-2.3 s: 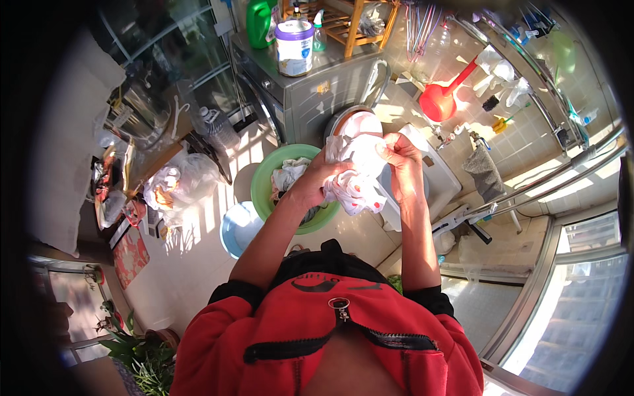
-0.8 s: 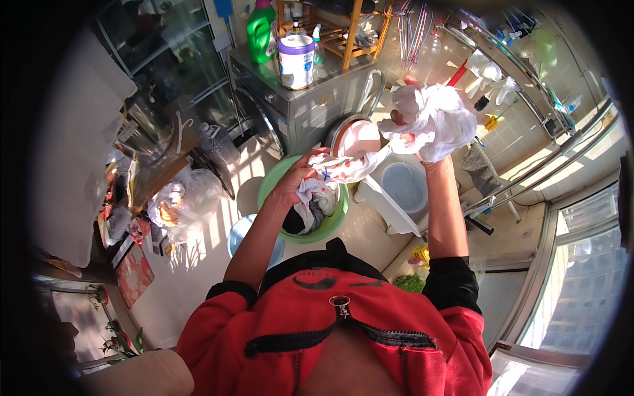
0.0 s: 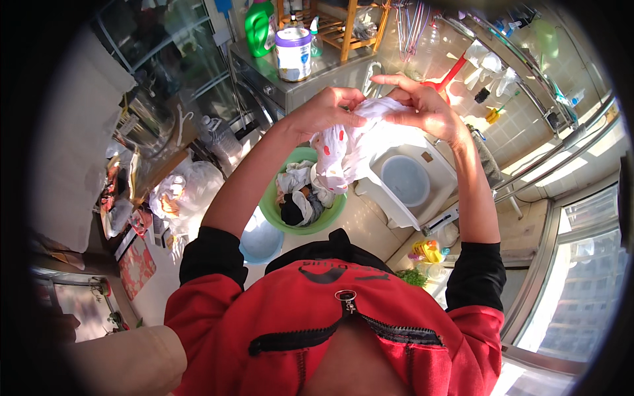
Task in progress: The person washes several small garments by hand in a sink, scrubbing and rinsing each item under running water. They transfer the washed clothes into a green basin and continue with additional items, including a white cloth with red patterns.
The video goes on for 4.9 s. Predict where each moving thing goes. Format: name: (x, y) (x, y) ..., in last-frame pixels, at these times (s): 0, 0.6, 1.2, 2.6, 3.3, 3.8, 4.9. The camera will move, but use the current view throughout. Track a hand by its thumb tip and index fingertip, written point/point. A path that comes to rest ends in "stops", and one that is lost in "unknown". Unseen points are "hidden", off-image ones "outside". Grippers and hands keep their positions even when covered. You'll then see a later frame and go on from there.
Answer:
white cloth with red patterns: (352, 139) (371, 129) (372, 106) (397, 102) (411, 123) (369, 148) (381, 136)
left hand: (364, 124)/(371, 109) (361, 116)/(360, 107) (347, 77)/(347, 67) (375, 56)/(377, 58) (398, 115)/(400, 113) (375, 85)/(381, 90) (346, 112)/(370, 112)
right hand: (393, 119)/(377, 81) (418, 111)/(415, 99) (422, 112)/(416, 90) (458, 63)/(453, 58) (478, 52)/(472, 45) (398, 122)/(399, 108) (431, 99)/(418, 89)

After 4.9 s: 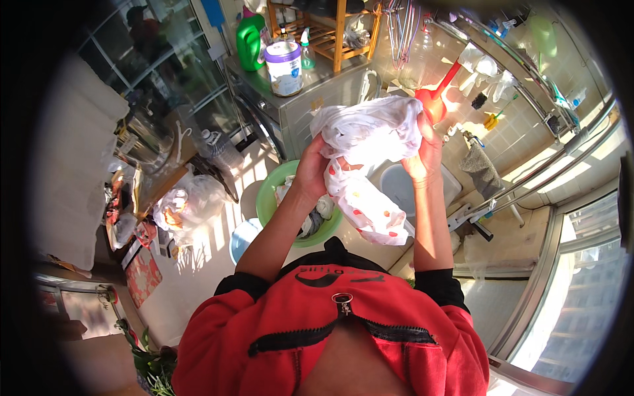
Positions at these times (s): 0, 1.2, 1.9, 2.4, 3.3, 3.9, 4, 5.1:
white cloth with red patterns: (365, 156) (334, 153) (338, 169) (329, 157) (350, 149) (383, 150) (384, 151) (369, 217)
left hand: (329, 134)/(353, 132) (300, 114)/(326, 114) (320, 127)/(337, 135) (323, 113)/(346, 124) (335, 122)/(341, 103) (329, 162)/(331, 161) (330, 168)/(332, 169) (341, 211)/(352, 209)
right hand: (416, 114)/(402, 104) (401, 132)/(393, 132) (388, 118)/(376, 118) (363, 137)/(354, 139) (364, 149)/(365, 147) (395, 137)/(393, 138) (394, 140)/(392, 141) (380, 199)/(375, 197)

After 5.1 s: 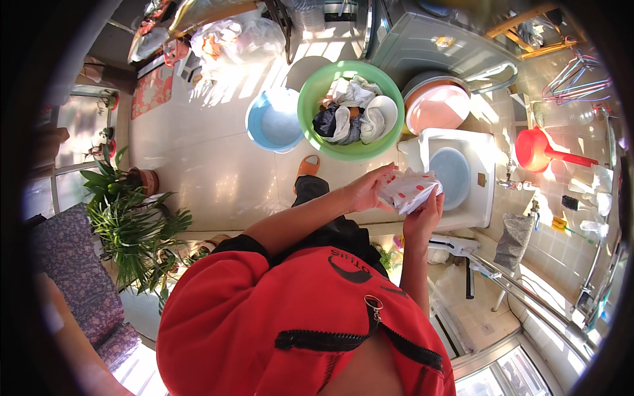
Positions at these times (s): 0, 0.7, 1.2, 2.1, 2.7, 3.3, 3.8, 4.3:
white cloth with red patterns: (409, 190) (304, 138) (301, 133) (323, 104) (339, 91) stops
small pink garment: (334, 95) (334, 95) (329, 97) (343, 128) (346, 125) (338, 143) (359, 119) (436, 184)
left hand: (392, 165)/(401, 169) (304, 120)/(304, 122) (303, 120)/(301, 121) (325, 96)/(322, 93) (340, 122)/(343, 112) (319, 143)/(322, 132) (332, 108)/(333, 97) (432, 173)/(429, 159)
right hand: (435, 189)/(432, 182) (355, 141)/(354, 141) (338, 93)/(335, 86) (360, 151)/(354, 142) (351, 145)/(352, 142) (359, 147)/(349, 146) (381, 135)/(384, 132) (446, 198)/(446, 194)

